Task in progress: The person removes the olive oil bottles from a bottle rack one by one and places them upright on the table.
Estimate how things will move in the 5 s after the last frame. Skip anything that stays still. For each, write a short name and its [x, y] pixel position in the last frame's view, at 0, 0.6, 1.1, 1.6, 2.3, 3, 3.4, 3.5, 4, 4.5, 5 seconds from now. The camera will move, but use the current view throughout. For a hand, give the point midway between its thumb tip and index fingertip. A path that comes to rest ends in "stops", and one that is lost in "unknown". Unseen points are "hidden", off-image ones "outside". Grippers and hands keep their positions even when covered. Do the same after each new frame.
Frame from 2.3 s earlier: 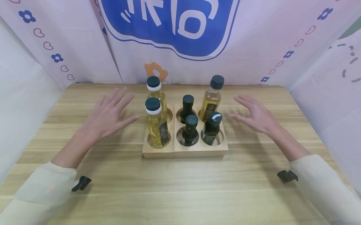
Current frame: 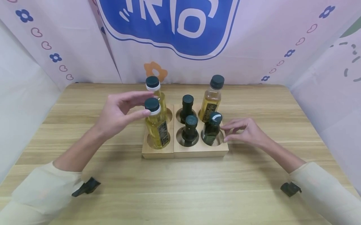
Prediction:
clear bottle of yellow olive oil: [157, 126] [157, 126] [157, 126] [157, 125] [156, 124] [153, 118] [152, 114] [150, 112] [145, 107] [139, 104] [131, 100]
left hand: [146, 104] [151, 109] [151, 108] [152, 107] [150, 102] [143, 94] [143, 88] [141, 87] [133, 79] [125, 73] [114, 69]

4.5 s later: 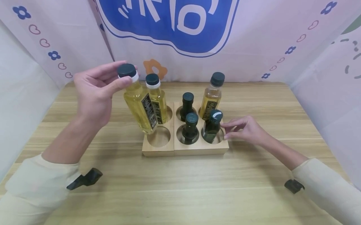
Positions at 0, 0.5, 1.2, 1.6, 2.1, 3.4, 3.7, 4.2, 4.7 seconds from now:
clear bottle of yellow olive oil: [139, 102] [131, 98] [125, 94] [122, 92] [120, 90] stops
left hand: [124, 71] [114, 67] [106, 63] [103, 62] [103, 62] [101, 59] [103, 60] [103, 60] [106, 58]

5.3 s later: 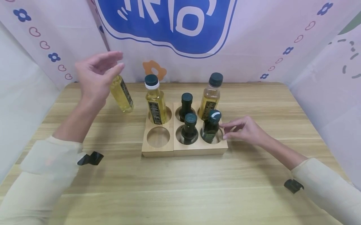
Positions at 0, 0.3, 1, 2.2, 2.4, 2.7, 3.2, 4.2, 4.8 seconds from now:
clear bottle of yellow olive oil: [156, 101] [156, 101] [156, 101] [156, 101] [156, 101] [155, 101] [156, 101] [151, 94] [146, 86]
left hand: [117, 59] [134, 66] [150, 79] [152, 81] [152, 81] [151, 81] [152, 80] [142, 68] [135, 56]

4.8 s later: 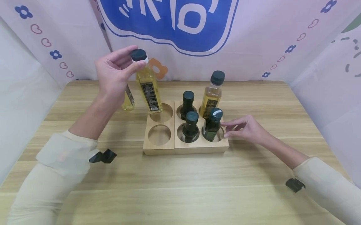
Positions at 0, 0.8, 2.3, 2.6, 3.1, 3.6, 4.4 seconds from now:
clear bottle of yellow olive oil: [147, 84] [143, 72] [145, 80] [146, 83] stops
left hand: [137, 54] [131, 41] [137, 55] [138, 58] stops

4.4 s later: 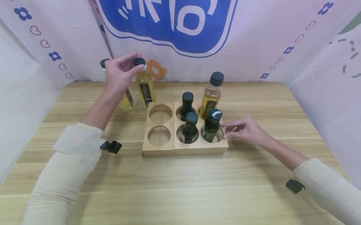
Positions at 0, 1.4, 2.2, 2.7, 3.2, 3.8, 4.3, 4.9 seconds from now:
small dark green olive oil bottle: [191, 128] [191, 128] [191, 128] [190, 129] [190, 128] [189, 126] [184, 122] [177, 114]
left hand: [137, 60] [164, 86] [184, 108] [190, 120] [190, 120] [188, 113] [183, 104] [175, 96]

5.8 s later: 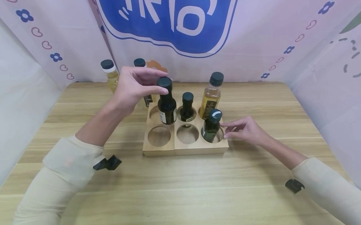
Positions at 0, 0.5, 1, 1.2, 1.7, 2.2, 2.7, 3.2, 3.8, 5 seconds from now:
small dark green olive oil bottle: [167, 103] [162, 97] [163, 92] [165, 89] [167, 87] [168, 85] [170, 84] [171, 86] [171, 88] [173, 91]
left hand: [163, 83] [158, 76] [157, 71] [159, 70] [161, 67] [162, 67] [164, 68] [167, 70] [167, 72] [170, 77]

